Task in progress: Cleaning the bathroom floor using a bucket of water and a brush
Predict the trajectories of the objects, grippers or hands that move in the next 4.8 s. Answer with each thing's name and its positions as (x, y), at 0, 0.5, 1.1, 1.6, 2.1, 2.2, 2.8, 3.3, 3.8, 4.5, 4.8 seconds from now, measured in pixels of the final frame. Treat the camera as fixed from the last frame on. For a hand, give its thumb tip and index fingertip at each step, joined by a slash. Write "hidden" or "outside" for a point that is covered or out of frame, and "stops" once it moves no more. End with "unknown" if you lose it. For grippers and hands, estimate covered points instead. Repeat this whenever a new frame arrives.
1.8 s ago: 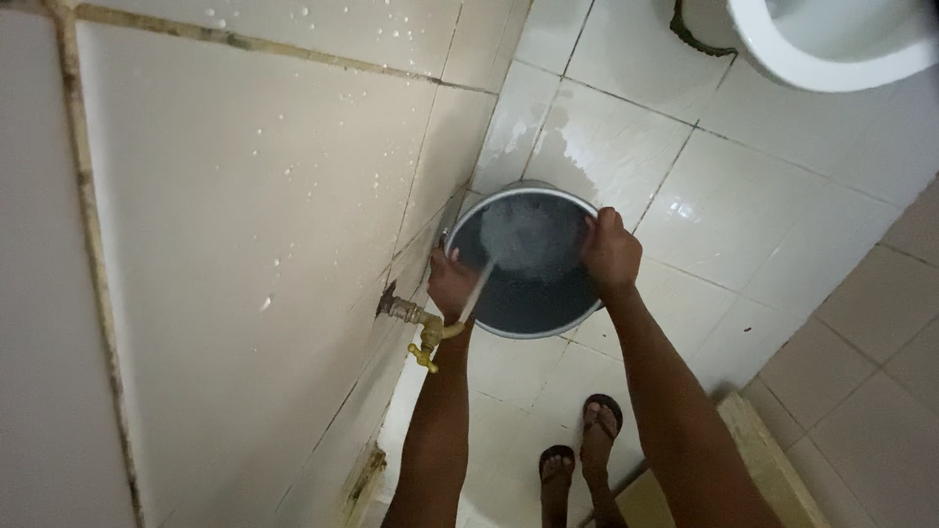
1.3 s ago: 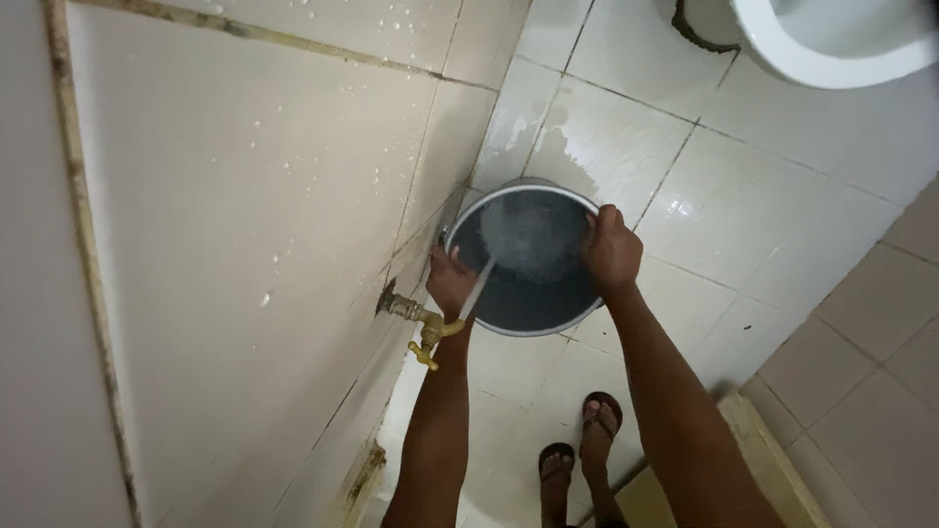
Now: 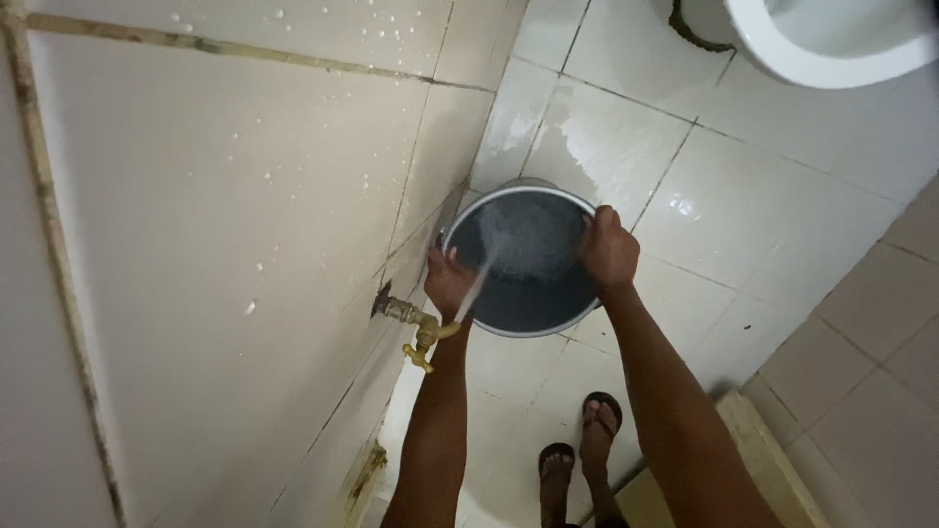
right hand: (585, 218)/(597, 222) (584, 217)/(597, 221) (584, 219)/(597, 223) (585, 218)/(597, 222) (586, 216)/(599, 220) (586, 218)/(598, 222) (586, 216)/(598, 222) (583, 214)/(596, 220) (584, 216)/(595, 208) stops

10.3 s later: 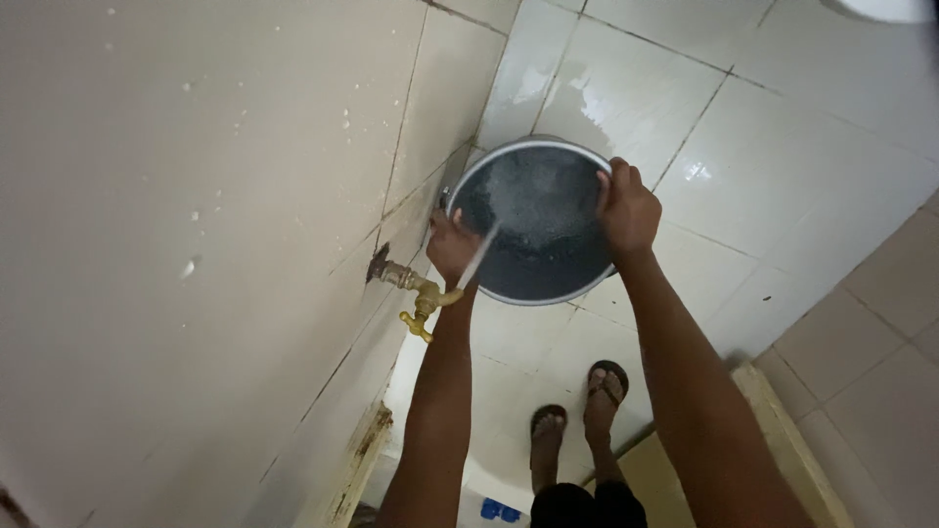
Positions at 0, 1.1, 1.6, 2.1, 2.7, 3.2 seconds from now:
brass faucet handle: (415, 326) (415, 326) (415, 326) (421, 324) (410, 306) (407, 285)
left hand: (455, 211)/(446, 216) (457, 209)/(443, 213) (455, 215)/(449, 226) (425, 330)/(420, 317) (417, 299)/(439, 305) (462, 350)/(436, 339)
right hand: (600, 174)/(611, 166) (596, 176)/(608, 170) (591, 179)/(603, 171) (604, 214)/(623, 193) (590, 305)/(593, 298) (614, 262)/(616, 267)

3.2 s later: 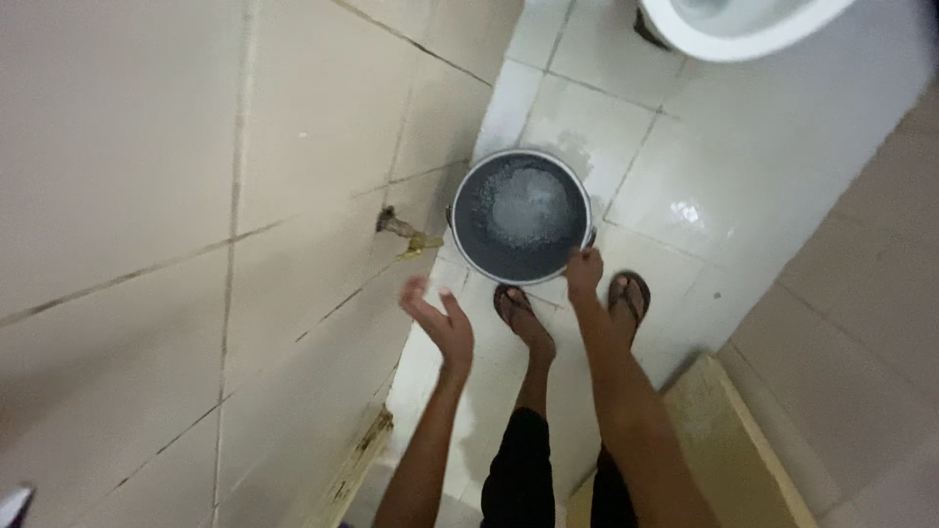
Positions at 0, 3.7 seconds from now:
gray plastic bucket: (521, 217) (623, 223)
left hand: (445, 291)/(426, 283) (556, 258)/(573, 266)
right hand: (578, 257)/(580, 260) (602, 247)/(608, 233)

